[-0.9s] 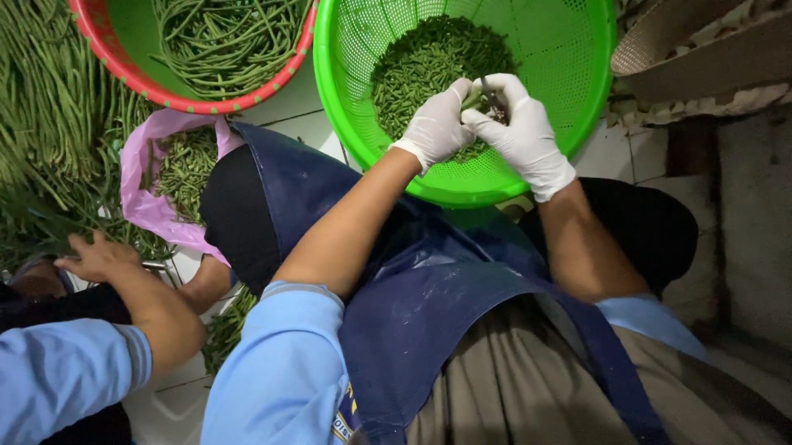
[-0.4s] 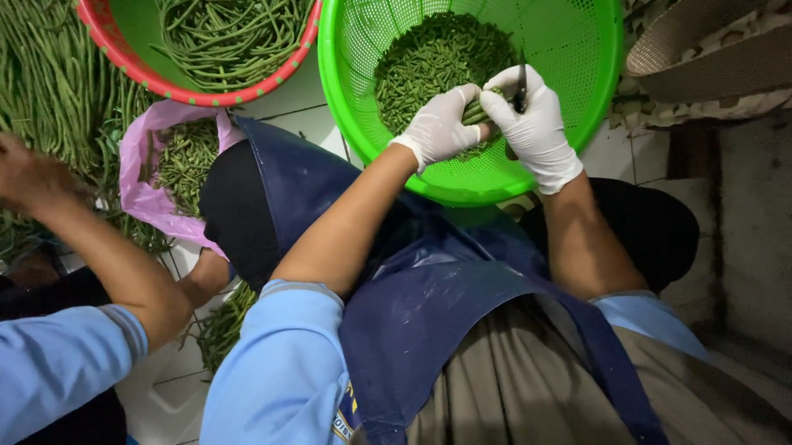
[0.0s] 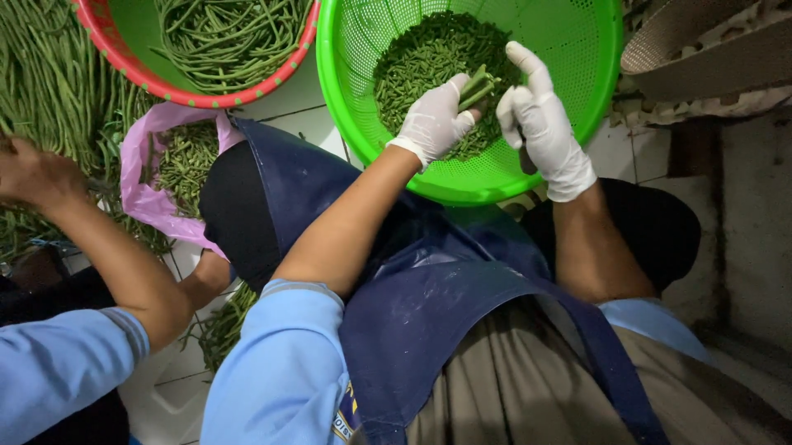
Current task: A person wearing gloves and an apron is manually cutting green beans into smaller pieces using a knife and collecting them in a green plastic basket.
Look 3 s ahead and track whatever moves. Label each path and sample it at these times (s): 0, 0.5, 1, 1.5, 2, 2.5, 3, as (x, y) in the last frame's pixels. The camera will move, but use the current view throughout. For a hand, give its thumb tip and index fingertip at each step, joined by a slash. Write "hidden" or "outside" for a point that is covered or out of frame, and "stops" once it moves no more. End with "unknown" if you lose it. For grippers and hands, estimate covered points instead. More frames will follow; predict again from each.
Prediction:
bunch of green beans: (473, 91) (477, 93) (468, 101) (468, 93) (477, 113) (476, 89) (478, 87)
small dark-handled knife: (523, 126) (485, 102) (502, 88) (519, 73) (511, 109) (527, 119) (487, 105)
left hand: (480, 110)/(473, 95) (480, 118)/(479, 90) (466, 120)/(470, 111) (488, 110)/(476, 79) (491, 137)/(501, 89) (478, 111)/(481, 97) (473, 117)/(470, 90)
right hand: (515, 93)/(510, 46) (478, 109)/(485, 77) (474, 88)/(478, 91) (508, 71)/(534, 38) (474, 110)/(489, 103) (529, 92)/(508, 51) (482, 110)/(488, 66)

